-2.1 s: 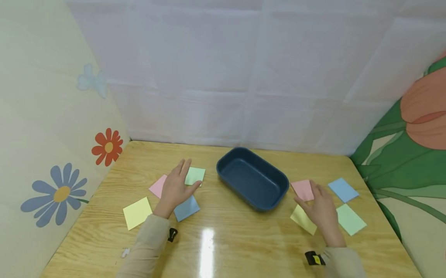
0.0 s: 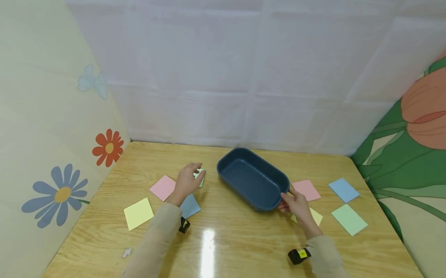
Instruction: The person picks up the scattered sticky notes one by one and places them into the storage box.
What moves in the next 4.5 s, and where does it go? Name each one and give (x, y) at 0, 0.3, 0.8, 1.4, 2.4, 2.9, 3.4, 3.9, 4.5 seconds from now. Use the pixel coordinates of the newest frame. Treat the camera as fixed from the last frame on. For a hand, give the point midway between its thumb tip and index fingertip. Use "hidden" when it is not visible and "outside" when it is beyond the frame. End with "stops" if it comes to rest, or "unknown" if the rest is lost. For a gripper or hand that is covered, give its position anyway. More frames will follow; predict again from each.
left hand: (205, 168) (207, 165) (211, 162) (214, 160) (220, 154) (227, 156) (226, 158) (224, 159) (223, 161)

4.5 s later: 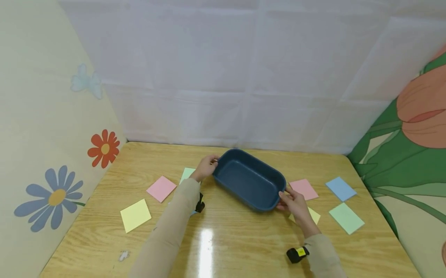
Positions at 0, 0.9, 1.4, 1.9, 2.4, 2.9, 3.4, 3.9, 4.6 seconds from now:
left hand: (221, 161) (217, 164) (217, 165) (217, 166) (215, 168) (215, 170) (214, 172) (213, 175) (212, 178)

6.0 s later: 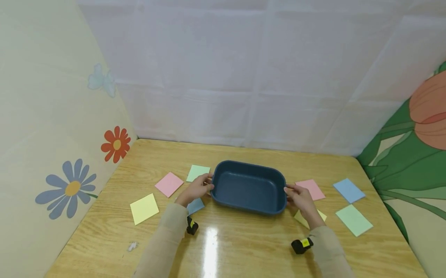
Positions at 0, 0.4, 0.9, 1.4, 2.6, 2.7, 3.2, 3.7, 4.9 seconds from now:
right hand: (288, 188) (289, 188) (289, 188) (289, 187) (306, 191) (308, 191) (316, 191) (320, 191) (324, 195)

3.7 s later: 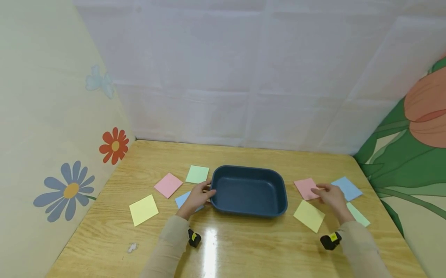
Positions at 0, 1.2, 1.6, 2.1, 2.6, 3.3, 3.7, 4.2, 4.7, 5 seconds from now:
pink sticky note pad: (308, 188) (308, 188) (308, 188) (308, 188) (309, 188) (310, 186) (312, 185) (312, 182) (308, 180) (305, 179)
right hand: (318, 189) (322, 194) (321, 196) (321, 197) (322, 195) (326, 190) (327, 190) (329, 184) (325, 182) (321, 181)

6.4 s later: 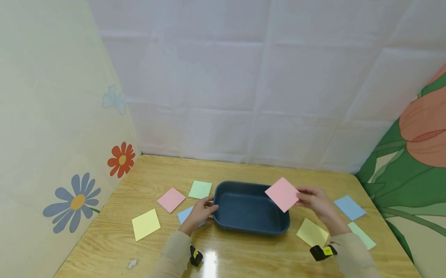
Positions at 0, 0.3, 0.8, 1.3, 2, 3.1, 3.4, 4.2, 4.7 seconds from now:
pink sticky note pad: (283, 195) (280, 195) (272, 197) (266, 196) (258, 196) (245, 196) (244, 198) (236, 204) (233, 207)
right hand: (299, 192) (296, 192) (287, 193) (281, 192) (272, 191) (256, 189) (253, 189) (243, 194) (240, 197)

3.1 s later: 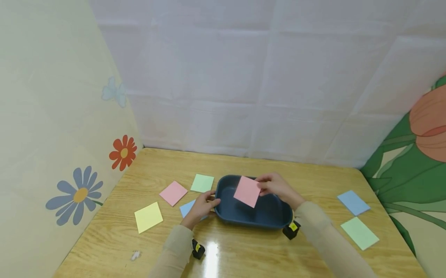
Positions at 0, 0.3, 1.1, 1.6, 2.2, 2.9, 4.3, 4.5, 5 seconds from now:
pink sticky note pad: (247, 192) (246, 193) (238, 199) (235, 202) (232, 205) stops
right hand: (259, 184) (255, 185) (245, 189) (242, 192) (241, 192) (248, 191) (264, 190) (267, 190) (273, 189)

